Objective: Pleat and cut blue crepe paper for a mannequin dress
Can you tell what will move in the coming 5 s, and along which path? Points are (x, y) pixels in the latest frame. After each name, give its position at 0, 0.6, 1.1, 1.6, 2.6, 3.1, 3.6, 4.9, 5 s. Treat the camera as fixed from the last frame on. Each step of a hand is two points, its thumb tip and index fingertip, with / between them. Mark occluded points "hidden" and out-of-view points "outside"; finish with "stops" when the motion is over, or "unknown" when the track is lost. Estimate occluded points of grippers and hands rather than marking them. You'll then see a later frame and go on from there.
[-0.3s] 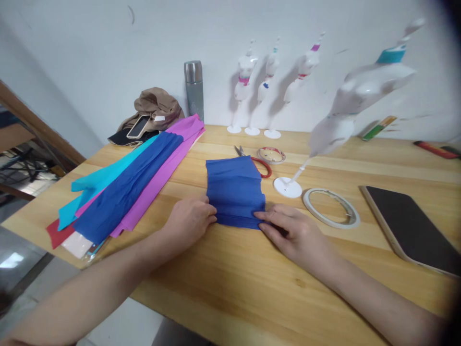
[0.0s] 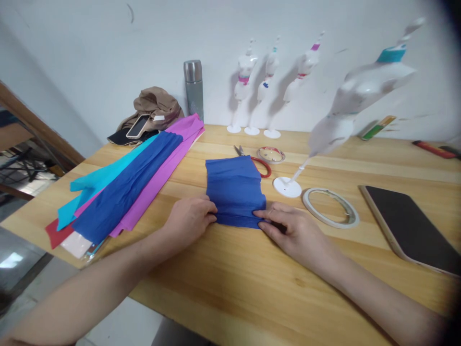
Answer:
left hand: (212, 216)/(215, 217) (214, 215)/(212, 221) (208, 217)/(211, 225) (205, 219)/(210, 225) (236, 221)/(236, 223) (220, 220)/(221, 220) (213, 219)/(217, 221) (210, 222)/(208, 229) (210, 221)/(209, 229)
right hand: (261, 220)/(252, 218) (263, 220)/(256, 222) (263, 224)/(260, 229) (261, 225)/(255, 227) (259, 225)/(253, 224) (259, 225)/(251, 222) (264, 221)/(262, 229) stops

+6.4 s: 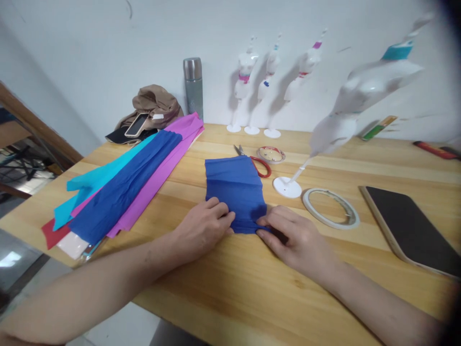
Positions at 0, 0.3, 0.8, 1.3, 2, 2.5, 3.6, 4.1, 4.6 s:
left hand: (233, 228)/(230, 222) (230, 222)/(229, 223) (229, 222)/(229, 222) (229, 222)/(234, 220) (230, 222)/(228, 224) (227, 219)/(224, 227) (229, 219)/(225, 225) (229, 218)/(226, 220) (233, 223)/(228, 222)
right hand: (263, 226)/(257, 228) (261, 230)/(248, 221) (260, 230)/(248, 224) (258, 230)/(251, 224) (259, 227)/(253, 229) (260, 227)/(253, 230) (261, 226)/(257, 229) stops

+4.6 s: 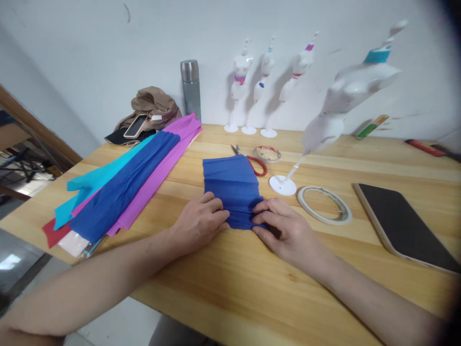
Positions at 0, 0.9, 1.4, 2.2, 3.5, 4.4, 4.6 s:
left hand: (229, 221)/(225, 220) (227, 218)/(228, 221) (226, 217)/(223, 222) (222, 216)/(223, 223) (219, 214)/(219, 221) (224, 219)/(218, 225) (223, 218)/(221, 224)
right hand: (257, 222)/(254, 226) (257, 222)/(249, 222) (253, 222)/(250, 223) (253, 224)/(248, 222) (253, 221)/(248, 222) (252, 222)/(246, 217) (253, 223)/(247, 221)

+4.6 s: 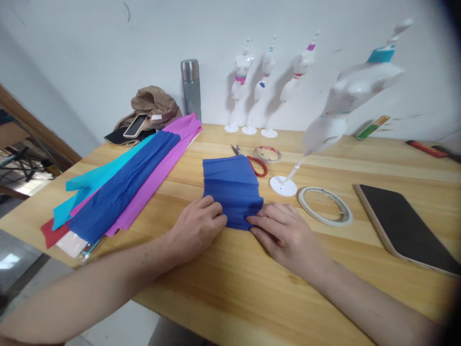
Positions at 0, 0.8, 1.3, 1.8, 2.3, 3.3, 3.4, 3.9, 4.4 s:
left hand: (222, 219)/(221, 224) (220, 215)/(222, 218) (219, 216)/(220, 219) (215, 216)/(215, 220) (214, 217)/(213, 218) (229, 216)/(228, 218) (227, 215)/(227, 219) (217, 214)/(215, 215) (219, 211)/(217, 215)

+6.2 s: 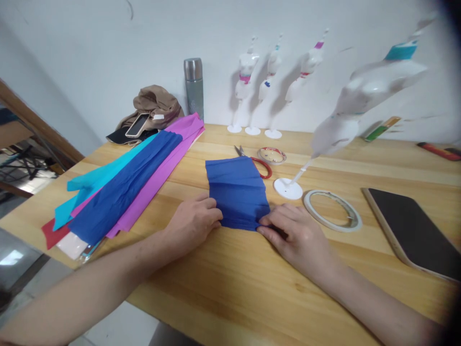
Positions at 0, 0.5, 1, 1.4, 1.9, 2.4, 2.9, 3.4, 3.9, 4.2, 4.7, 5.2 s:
left hand: (218, 218)/(217, 225) (218, 216)/(215, 223) (217, 216)/(215, 225) (218, 218)/(220, 223) (215, 217)/(219, 220) (230, 222)/(230, 223) (222, 220)/(221, 223) (220, 220)/(218, 224) (219, 220)/(220, 221) (219, 220)/(220, 216) (218, 220)/(216, 222) (218, 219)/(213, 224)
right hand: (261, 223)/(262, 228) (260, 224)/(262, 232) (260, 225)/(261, 231) (260, 225)/(259, 229) (260, 225)/(260, 231) (260, 226)/(258, 232) (258, 225)/(257, 227) (260, 224)/(263, 232) (264, 225)/(259, 225) (261, 225)/(254, 220) (262, 224)/(259, 225) (263, 225)/(263, 230)

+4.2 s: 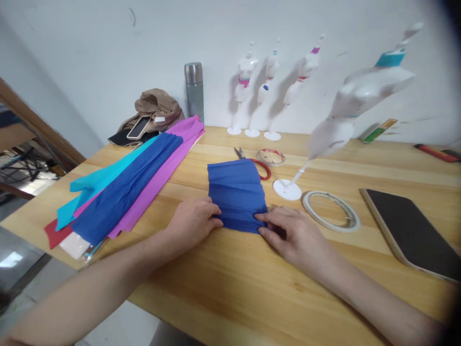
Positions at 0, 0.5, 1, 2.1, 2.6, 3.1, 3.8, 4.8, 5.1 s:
left hand: (219, 220)/(221, 217) (218, 220)/(216, 223) (218, 220)/(213, 224) (236, 223)/(231, 223) (236, 223)/(229, 229) (222, 220)/(220, 223) (221, 219)/(219, 219) (224, 219)/(221, 225) (225, 221)/(226, 224)
right hand: (261, 226)/(254, 220) (262, 225)/(259, 226) (263, 225)/(262, 230) (261, 226)/(256, 227) (256, 229)/(252, 228) (263, 225)/(261, 230) (261, 225)/(258, 225) (262, 226)/(262, 231) (262, 227)/(264, 236)

